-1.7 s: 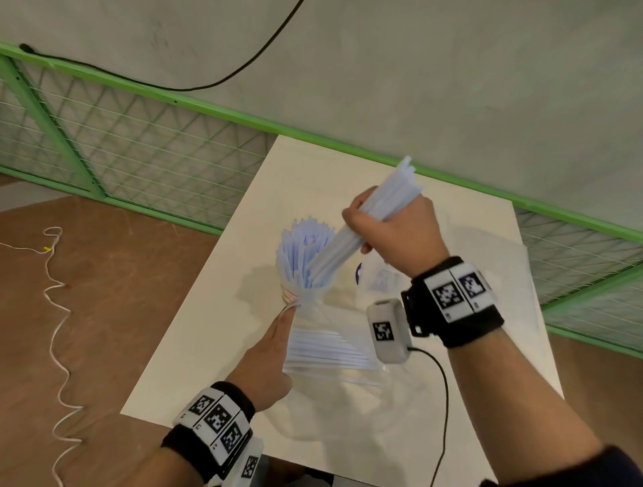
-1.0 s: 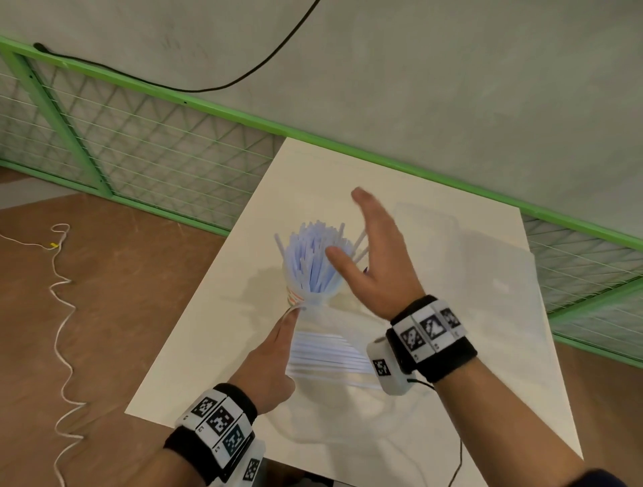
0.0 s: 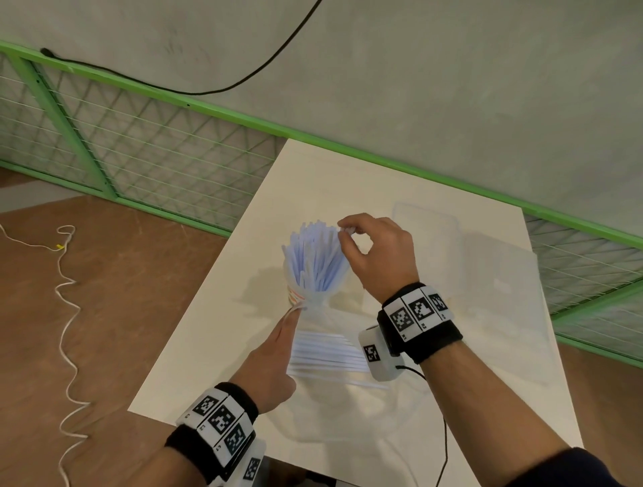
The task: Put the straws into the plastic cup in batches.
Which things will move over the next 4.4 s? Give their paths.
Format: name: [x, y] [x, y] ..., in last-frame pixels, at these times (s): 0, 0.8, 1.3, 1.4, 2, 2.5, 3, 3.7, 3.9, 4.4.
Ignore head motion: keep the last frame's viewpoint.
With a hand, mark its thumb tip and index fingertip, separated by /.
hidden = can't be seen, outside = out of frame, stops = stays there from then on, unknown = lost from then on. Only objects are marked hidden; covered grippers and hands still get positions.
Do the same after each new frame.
right hand: [344, 232]/[341, 226] [339, 274]/[337, 232] [352, 257]/[352, 223] [339, 269]/[347, 231] [325, 274]/[319, 243] [290, 282]/[291, 247] [326, 339]/[300, 335] [330, 398]/[322, 377] [328, 392]/[324, 376] [318, 376]/[320, 364]

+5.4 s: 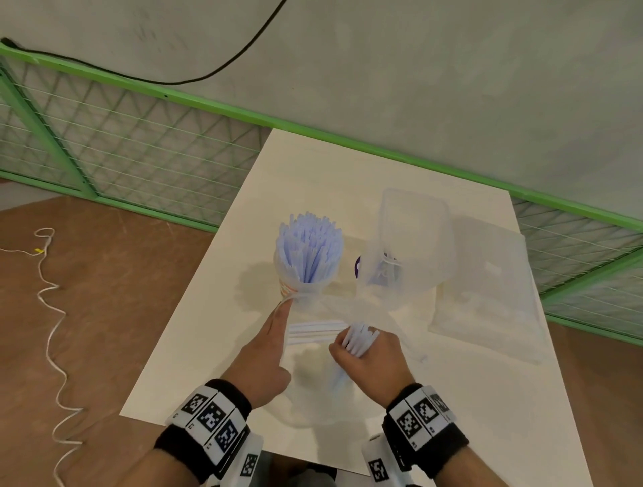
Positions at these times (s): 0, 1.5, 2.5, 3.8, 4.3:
right hand: [339, 348]/[352, 363] [309, 265]/[302, 229] [308, 262]/[301, 227] [315, 300]/[292, 281] [305, 346]/[299, 339]

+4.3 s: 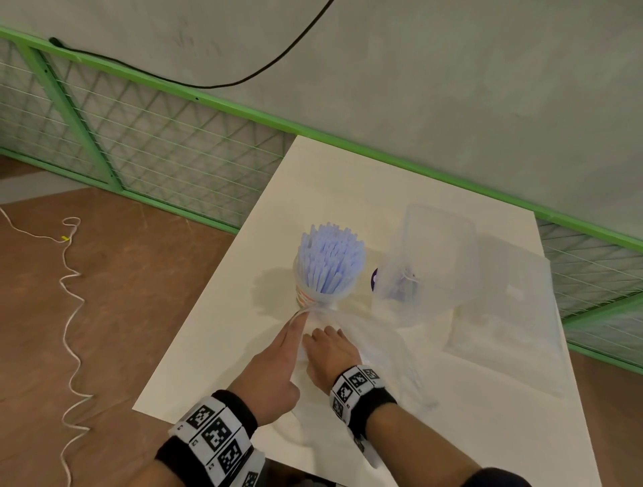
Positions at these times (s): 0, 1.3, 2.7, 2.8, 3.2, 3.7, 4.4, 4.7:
left hand: [288, 384]/[308, 306] [268, 395]/[317, 335] [315, 275]/[324, 227] [332, 279]/[337, 225] [335, 259]/[349, 235] [322, 269]/[331, 256] [308, 295]/[318, 261] [316, 282]/[320, 244]
right hand: [317, 356]/[311, 348] [432, 289]/[438, 304] [319, 275]/[350, 205] [330, 276]/[365, 201] [346, 265]/[349, 236] [346, 286]/[345, 260] [353, 318]/[332, 271] [352, 308]/[336, 261]

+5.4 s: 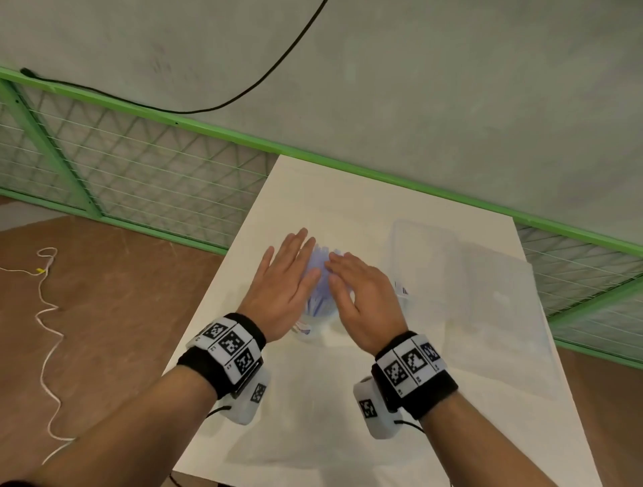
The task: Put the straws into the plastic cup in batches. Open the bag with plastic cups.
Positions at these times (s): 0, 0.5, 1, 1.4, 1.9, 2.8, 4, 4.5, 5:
thin clear plastic straw bag: [323, 412] [323, 412] [323, 412] [323, 412] [323, 412] hidden [444, 446] stops
translucent zip bag of clear plastic items: [499, 316] [499, 316] [499, 316] [499, 316] [499, 316] [499, 316] hidden hidden [492, 390]
right hand: [335, 276]/[328, 255] [321, 268]/[325, 241] unknown

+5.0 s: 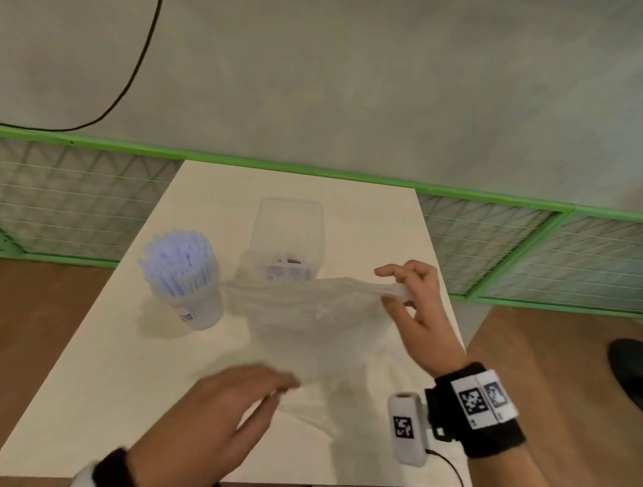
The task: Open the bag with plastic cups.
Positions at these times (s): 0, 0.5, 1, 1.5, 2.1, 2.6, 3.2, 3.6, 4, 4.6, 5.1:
translucent zip bag of clear plastic items: [320, 326] [336, 331] [332, 331] [330, 325] [303, 309] [309, 315] [311, 310] [321, 314] [320, 338] [307, 331] [309, 333]
left hand: [281, 400]/[302, 389] [349, 268]/[354, 270] [391, 261]/[391, 259] [375, 256]/[370, 256] [219, 262]/[227, 252] [291, 300]/[295, 297] [259, 288]/[295, 243] [275, 300]/[303, 264] [272, 311]/[302, 304] [267, 305]/[266, 313] [261, 336]/[260, 320]
right hand: [382, 299]/[376, 276] [420, 277]/[414, 273] [403, 271]/[397, 266] [401, 260]/[399, 258] [409, 243]/[404, 240] [350, 279]/[365, 271] [341, 279]/[316, 273] [370, 306]/[329, 264] [329, 292]/[329, 313] [369, 324]/[356, 298] [367, 335]/[357, 311]

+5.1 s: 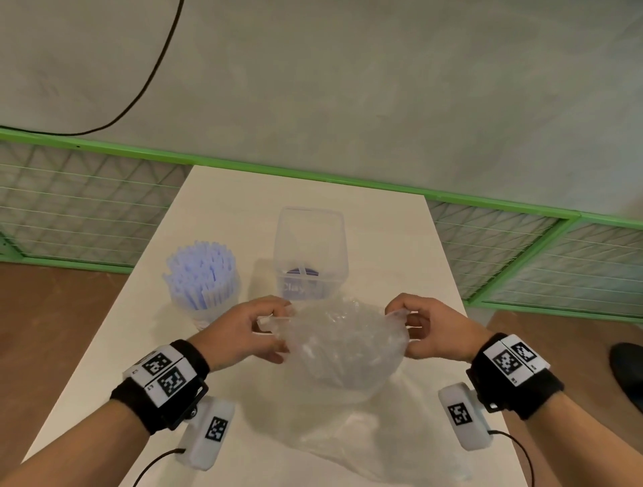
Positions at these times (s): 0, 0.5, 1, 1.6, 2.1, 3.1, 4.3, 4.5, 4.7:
translucent zip bag of clear plastic items: [340, 348] [327, 345] [329, 344] [329, 339] [327, 340] [330, 341] [258, 342] [254, 346] [256, 351]
left hand: [291, 352]/[291, 336] [281, 332]/[291, 323] [300, 367]/[288, 359] [264, 355]/[300, 364] [296, 383]/[292, 360] [325, 402]/[304, 318] [245, 400]/[227, 332] stops
right hand: [396, 350]/[387, 325] [376, 350]/[372, 328] [366, 348]/[369, 345] [384, 361]/[359, 369] [357, 378]/[374, 356] [326, 401]/[350, 329] [245, 395]/[265, 356] [245, 407]/[271, 339] [281, 395]/[297, 305]

